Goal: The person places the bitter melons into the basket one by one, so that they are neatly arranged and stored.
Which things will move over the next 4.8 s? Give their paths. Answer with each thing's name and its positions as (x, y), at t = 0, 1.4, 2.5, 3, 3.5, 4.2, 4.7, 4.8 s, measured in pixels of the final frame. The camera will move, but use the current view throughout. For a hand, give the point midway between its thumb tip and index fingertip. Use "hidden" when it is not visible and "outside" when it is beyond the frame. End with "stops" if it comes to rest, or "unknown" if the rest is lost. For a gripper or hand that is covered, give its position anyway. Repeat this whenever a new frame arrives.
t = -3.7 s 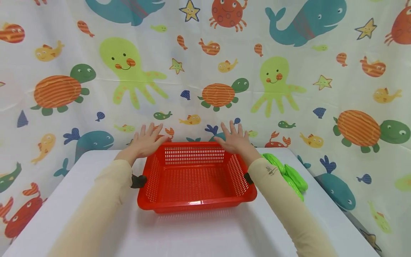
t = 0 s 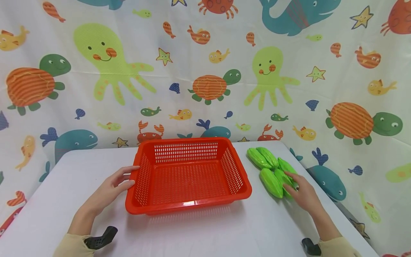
green bitter melon: (285, 183) (287, 180) (240, 149) (218, 144) (197, 150) (176, 160) (166, 170) (165, 171)
right hand: (281, 180) (279, 177) (233, 146) (210, 140) (187, 145) (166, 157) (154, 168) (153, 169)

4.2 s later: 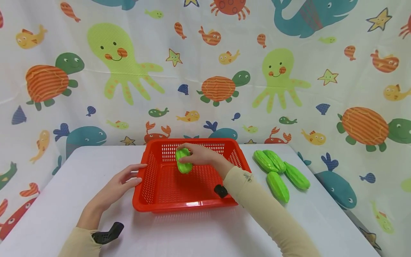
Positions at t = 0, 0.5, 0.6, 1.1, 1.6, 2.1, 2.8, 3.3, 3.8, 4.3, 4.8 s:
green bitter melon: (184, 160) (173, 169) (172, 170) (170, 175) (167, 178) (163, 179) stops
right hand: (173, 157) (162, 167) (161, 168) (158, 174) (157, 176) (156, 176) (164, 160) (182, 144) (206, 137) (226, 140) (241, 146)

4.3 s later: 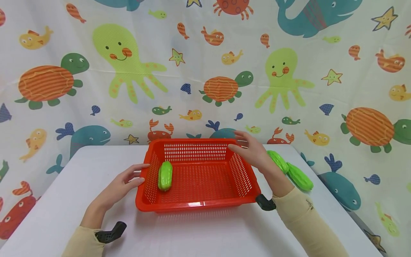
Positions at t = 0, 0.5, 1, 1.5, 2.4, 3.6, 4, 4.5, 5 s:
green bitter melon: (279, 187) (279, 187) (279, 187) (279, 187) (278, 185) (278, 184) (273, 171) (260, 156) (243, 151)
right hand: (227, 139) (242, 146) (261, 156) (271, 167) (274, 179) (270, 181) (264, 166) (251, 153) (235, 147)

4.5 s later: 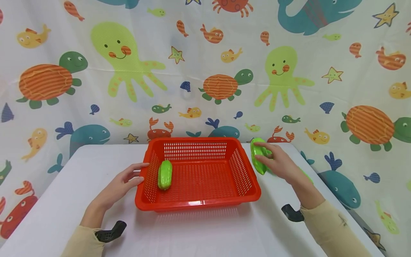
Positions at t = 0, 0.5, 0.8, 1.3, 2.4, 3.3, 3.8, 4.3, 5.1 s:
green bitter melon: (259, 156) (243, 151) (233, 148) (220, 148) (198, 156) (187, 169) (183, 173) (179, 173) (178, 174)
right hand: (251, 151) (235, 146) (224, 144) (210, 144) (187, 153) (177, 168) (172, 172) (169, 172) (169, 171)

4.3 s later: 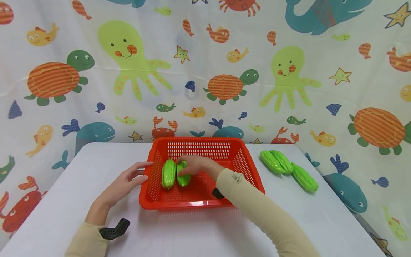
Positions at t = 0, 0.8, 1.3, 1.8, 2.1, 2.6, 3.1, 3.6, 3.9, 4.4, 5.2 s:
right hand: (173, 171) (172, 170) (172, 168) (178, 160) (189, 151) (207, 141) (234, 137) (257, 140) (269, 145) (290, 158) (297, 174)

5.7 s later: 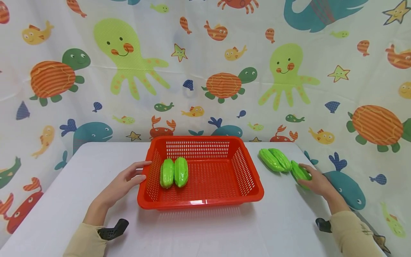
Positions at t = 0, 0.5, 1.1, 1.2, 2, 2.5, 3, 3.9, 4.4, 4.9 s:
green bitter melon: (302, 175) (303, 174) (296, 157) (291, 155) (264, 145) (247, 139) (234, 139) (219, 142) (211, 151) (204, 160)
right hand: (296, 174) (298, 173) (290, 156) (286, 154) (258, 144) (241, 139) (228, 137) (211, 142) (203, 151) (195, 160)

